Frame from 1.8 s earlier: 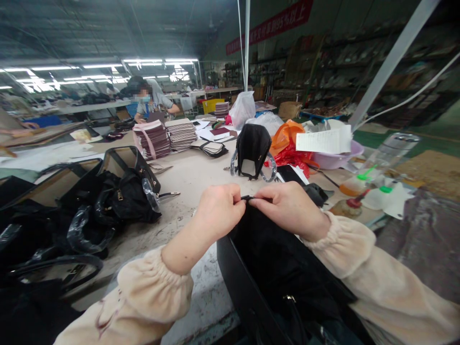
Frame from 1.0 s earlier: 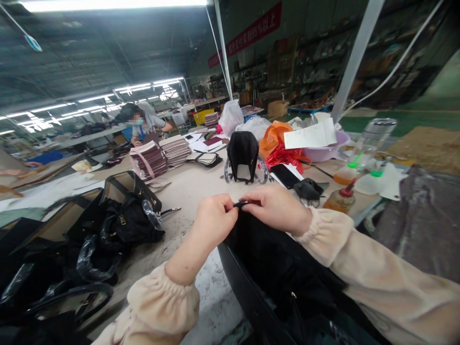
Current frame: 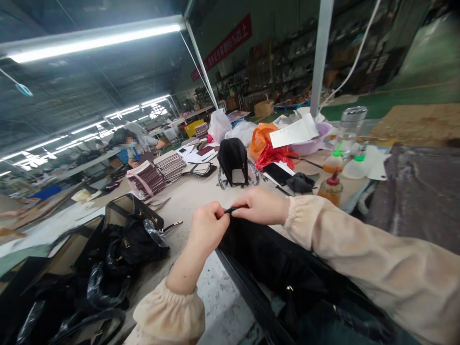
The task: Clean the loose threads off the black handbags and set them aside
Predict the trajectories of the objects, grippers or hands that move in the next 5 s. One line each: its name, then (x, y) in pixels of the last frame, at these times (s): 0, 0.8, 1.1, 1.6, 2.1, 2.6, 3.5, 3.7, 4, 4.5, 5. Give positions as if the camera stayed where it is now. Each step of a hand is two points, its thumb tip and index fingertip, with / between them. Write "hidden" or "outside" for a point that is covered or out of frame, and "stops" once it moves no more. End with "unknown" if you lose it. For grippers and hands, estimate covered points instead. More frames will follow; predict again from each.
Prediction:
black handbag: (284, 283) (282, 283) (242, 283) (256, 289) (265, 294) (258, 289) (258, 285) (258, 284) (260, 282) (258, 277) (258, 276)
left hand: (226, 215)/(223, 222) (233, 235)/(215, 202) (215, 239)/(214, 207) (238, 215)/(236, 222) (245, 219)/(243, 222) (241, 216)/(235, 226) (242, 212)/(234, 223) (241, 210)/(234, 222) (242, 210)/(235, 222) (237, 205)/(233, 216) (234, 204)/(232, 215)
right hand: (234, 214)/(233, 214) (240, 205)/(244, 207) (253, 204)/(258, 207) (263, 206)/(269, 206) (259, 217)/(257, 209) (246, 209)/(253, 209) (247, 206)/(254, 205) (248, 204)/(254, 205) (248, 203)/(254, 205) (266, 205)/(264, 186) (286, 344)/(282, 245)

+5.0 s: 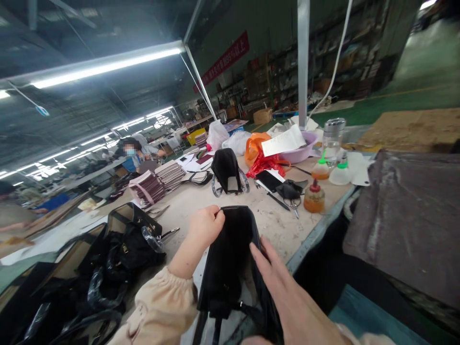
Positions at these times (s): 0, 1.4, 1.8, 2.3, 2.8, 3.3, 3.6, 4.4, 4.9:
black handbag: (236, 276) (262, 274) (267, 273) (272, 266) (265, 255) stops
left hand: (221, 212)/(219, 221) (220, 216)/(218, 226) (220, 216)/(218, 226) (232, 215)/(233, 223) (230, 212)/(237, 218) (231, 214)/(234, 223) stops
right hand: (252, 335)/(253, 248) (318, 284)/(287, 238) (316, 284)/(287, 239) (314, 253)/(294, 224) (240, 203)/(240, 205) (229, 208)/(240, 207) (239, 202)/(237, 206) (235, 203)/(231, 208) (234, 204)/(232, 207)

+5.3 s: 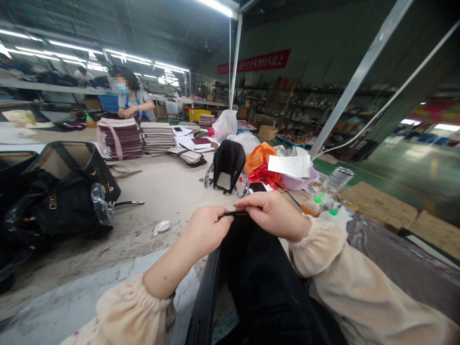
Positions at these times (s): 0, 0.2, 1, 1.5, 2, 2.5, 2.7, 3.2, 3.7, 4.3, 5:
left hand: (231, 217)/(230, 228) (231, 217)/(231, 229) (230, 218)/(229, 229) (230, 217)/(228, 228) (230, 217)/(227, 229) (233, 217)/(231, 228) (232, 216)/(229, 229) (233, 220)/(238, 216) (231, 217)/(230, 216) (225, 218)/(225, 215) (227, 215)/(227, 219)
right hand: (248, 207)/(233, 209) (247, 203)/(235, 201) (245, 208)/(237, 206) (244, 212)/(231, 210) (237, 211)/(238, 215) (249, 211)/(236, 211) (255, 199)/(245, 195) (272, 203)/(267, 195) (264, 219)/(254, 206) (258, 224)/(246, 208) (258, 224)/(245, 208)

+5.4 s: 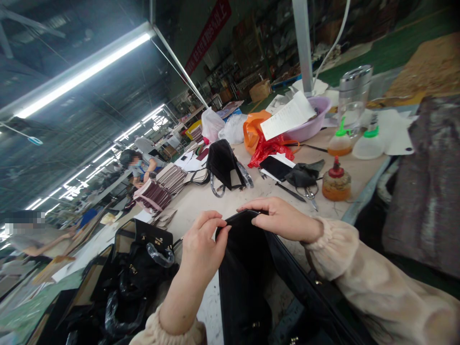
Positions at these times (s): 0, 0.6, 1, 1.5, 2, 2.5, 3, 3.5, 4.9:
black handbag: (273, 286) (272, 282) (274, 281) (275, 279) (275, 280) (276, 279) (279, 277) (283, 281) (273, 279)
left hand: (226, 226)/(227, 226) (227, 226)/(230, 229) (234, 224)/(235, 224) (234, 223)/(238, 216) (235, 224)/(239, 221) (235, 220)/(237, 223) (233, 218)/(234, 221) (237, 217)/(241, 220) (230, 217)/(235, 217)
right hand: (256, 220)/(234, 212) (255, 219)/(235, 211) (256, 218)/(235, 212) (256, 219)/(235, 213) (255, 218)/(234, 212) (255, 217)/(234, 212) (255, 213)/(241, 207) (252, 211)/(247, 215) (243, 208)/(245, 212)

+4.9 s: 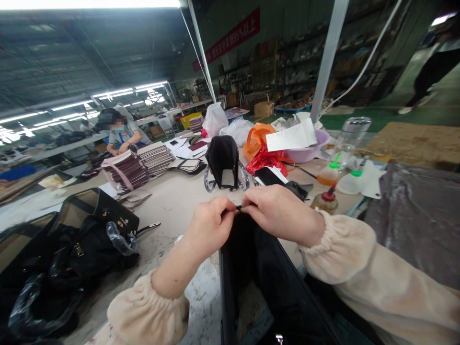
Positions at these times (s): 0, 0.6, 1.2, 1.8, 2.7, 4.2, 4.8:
black handbag: (267, 286) (270, 284) (262, 282) (253, 281) (256, 283) (263, 285) (252, 284)
left hand: (230, 212)/(236, 213) (235, 212)/(238, 214) (230, 214)/(235, 216) (231, 216)/(231, 212) (230, 215)/(234, 215) (228, 213)/(229, 219) (222, 220)/(220, 210)
right hand: (248, 205)/(248, 210) (249, 211)/(245, 212) (244, 209)/(246, 214) (245, 208)/(251, 216) (245, 208)/(250, 215) (239, 211)/(236, 211) (235, 212)/(238, 216)

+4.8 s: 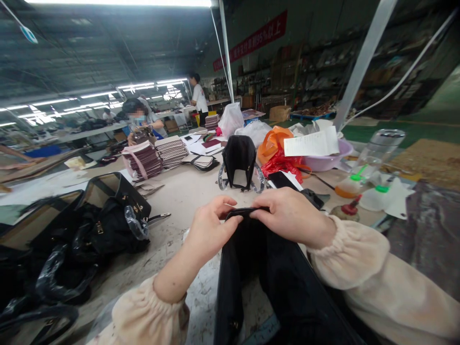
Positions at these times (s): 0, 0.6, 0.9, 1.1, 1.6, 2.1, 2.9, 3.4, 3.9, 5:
black handbag: (267, 286) (269, 287) (267, 285) (266, 284) (265, 284) (271, 285) (273, 291) (270, 314) (265, 320) (292, 323)
left hand: (239, 218)/(238, 207) (241, 217)/(246, 213) (240, 215)/(245, 213) (239, 214)/(245, 212) (238, 216)/(245, 214) (239, 214)/(245, 215) (239, 213)/(242, 218) (236, 212)/(239, 218) (237, 216)/(231, 223) (265, 217)/(261, 215)
right hand: (253, 211)/(255, 216) (248, 214)/(246, 215) (247, 212)/(246, 215) (247, 212)/(247, 215) (247, 211)/(250, 216) (247, 211)/(250, 216) (249, 213)/(254, 218) (272, 216)/(263, 198) (297, 250)/(289, 251) (292, 274)/(277, 263)

